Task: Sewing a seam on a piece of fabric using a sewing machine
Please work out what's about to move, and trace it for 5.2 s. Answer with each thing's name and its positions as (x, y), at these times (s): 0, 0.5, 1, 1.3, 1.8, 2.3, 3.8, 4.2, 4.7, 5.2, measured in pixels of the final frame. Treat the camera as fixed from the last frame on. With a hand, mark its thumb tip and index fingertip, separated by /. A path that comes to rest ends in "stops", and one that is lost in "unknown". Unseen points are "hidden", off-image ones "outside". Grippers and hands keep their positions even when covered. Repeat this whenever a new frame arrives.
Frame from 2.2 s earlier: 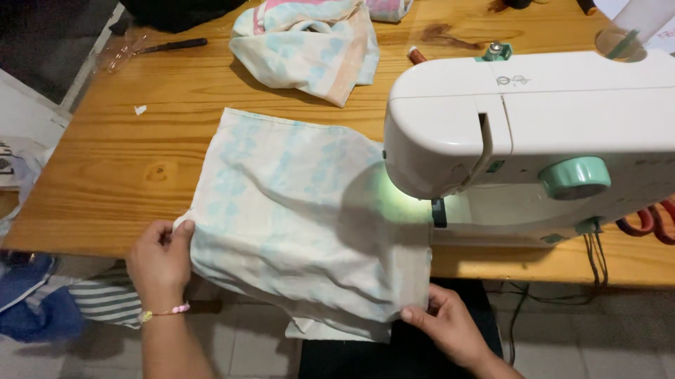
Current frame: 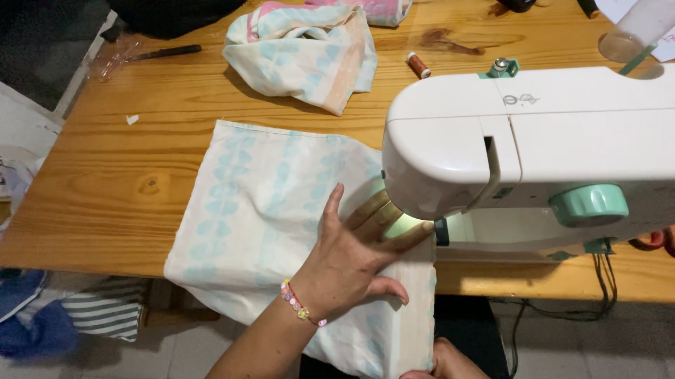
left hand: (413, 303)/(426, 227) (410, 300)/(428, 224) (415, 311)/(431, 229) (414, 307)/(430, 225) (413, 302)/(431, 221) (412, 304)/(435, 223) (170, 202)/(159, 198) (180, 213)/(174, 225) (209, 201)/(199, 184) (411, 318)/(425, 242)

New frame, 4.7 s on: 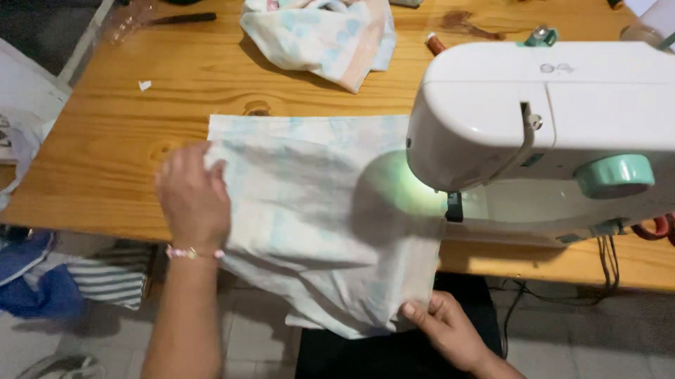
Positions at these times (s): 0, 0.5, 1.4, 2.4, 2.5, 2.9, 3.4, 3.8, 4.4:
left hand: (225, 167)/(217, 149) (421, 287)/(440, 215) (418, 285)/(443, 211) (418, 281)/(445, 201) (418, 280)/(445, 201) (418, 276)/(444, 197) (417, 286)/(446, 200) (422, 287)/(442, 202) (419, 279)/(445, 200)
right hand: (406, 306)/(399, 316) (404, 330)/(415, 343) (406, 334)/(417, 347) (407, 333)/(430, 345) (406, 333)/(429, 346) (406, 332)/(425, 345) (407, 331)/(418, 344) (407, 332)/(432, 344) (407, 334)/(419, 347)

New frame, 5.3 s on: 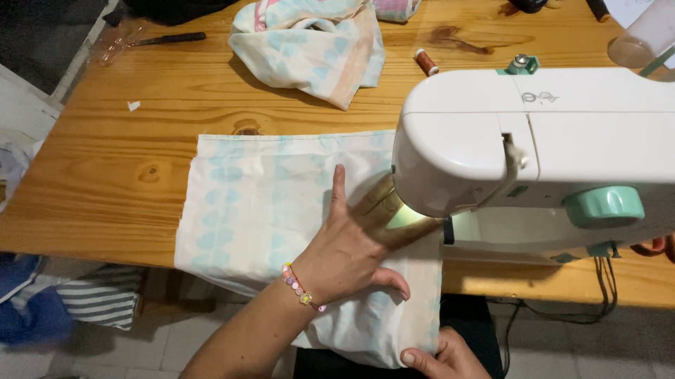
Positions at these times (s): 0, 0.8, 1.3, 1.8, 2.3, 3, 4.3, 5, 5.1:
white fabric panel with pale blue and peach pattern: (313, 236) (313, 237) (313, 236) (313, 236) (318, 232) (347, 227) (309, 239) stops
left hand: (409, 298)/(439, 220) (413, 312)/(435, 226) (413, 306)/(436, 223) (409, 299)/(437, 219) (325, 245)/(312, 187) (194, 270)/(190, 280) (169, 226)/(158, 227) (423, 317)/(430, 241) (423, 318)/(430, 240)
right hand: (402, 354)/(432, 367) (403, 356)/(421, 370) (404, 355)/(429, 370) (406, 352)/(421, 369) (416, 337)/(406, 320) (425, 263)/(429, 260) (404, 314)/(416, 331) outside/(378, 364) outside/(384, 374)

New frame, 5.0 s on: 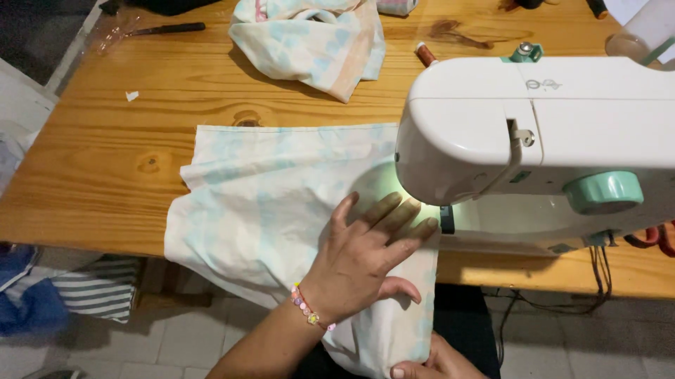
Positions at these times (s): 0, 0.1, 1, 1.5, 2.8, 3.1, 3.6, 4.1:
left hand: (425, 300)/(433, 226) (425, 301)/(433, 225) (423, 296)/(433, 222) (422, 293)/(433, 217) (416, 297)/(431, 216) (414, 294)/(431, 213) (411, 290)/(432, 209) (420, 306)/(429, 218)
right hand: (392, 369)/(378, 349) (393, 370)/(384, 359) (395, 363)/(376, 335) (395, 362)/(380, 329) (396, 360)/(379, 336) (396, 358)/(383, 343) (397, 355)/(383, 344) (400, 353)/(406, 362)

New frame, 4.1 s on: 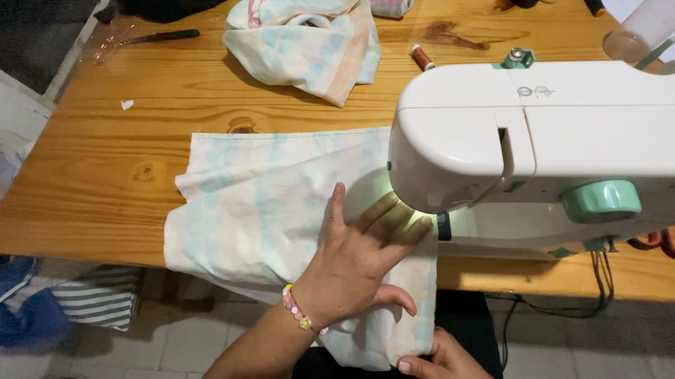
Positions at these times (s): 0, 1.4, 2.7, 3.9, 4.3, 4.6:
white fabric panel with pale blue and peach pattern: (308, 236) (311, 236) (303, 260) (303, 242) (302, 236) (305, 237)
left hand: (418, 316)/(425, 227) (418, 302)/(440, 221) (84, 202)/(90, 225) (179, 184)/(165, 223) (171, 162)/(174, 158) (277, 209)/(272, 163)
right hand: (400, 363)/(406, 371) (402, 357)/(409, 365) (423, 366)/(421, 368) (398, 320)/(392, 318) (399, 315)/(419, 331) (395, 326)/(396, 336)

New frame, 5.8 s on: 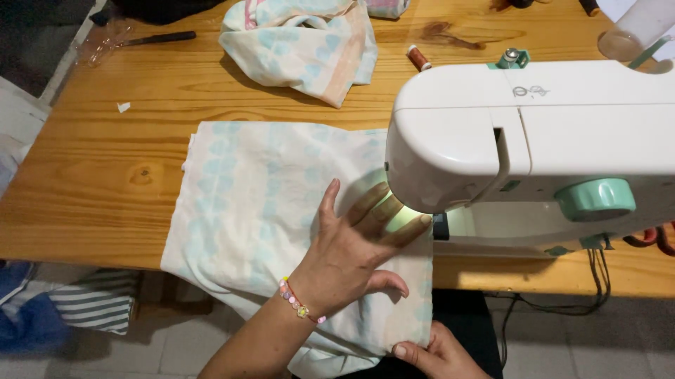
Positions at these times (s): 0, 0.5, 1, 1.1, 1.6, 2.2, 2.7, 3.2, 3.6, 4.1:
left hand: (408, 297)/(426, 223) (410, 293)/(427, 219) (410, 311)/(427, 227) (411, 310)/(427, 227) (410, 302)/(428, 219) (412, 296)/(428, 216) (416, 310)/(425, 230) (414, 304)/(429, 224) (415, 302)/(429, 218) (415, 295)/(429, 214)

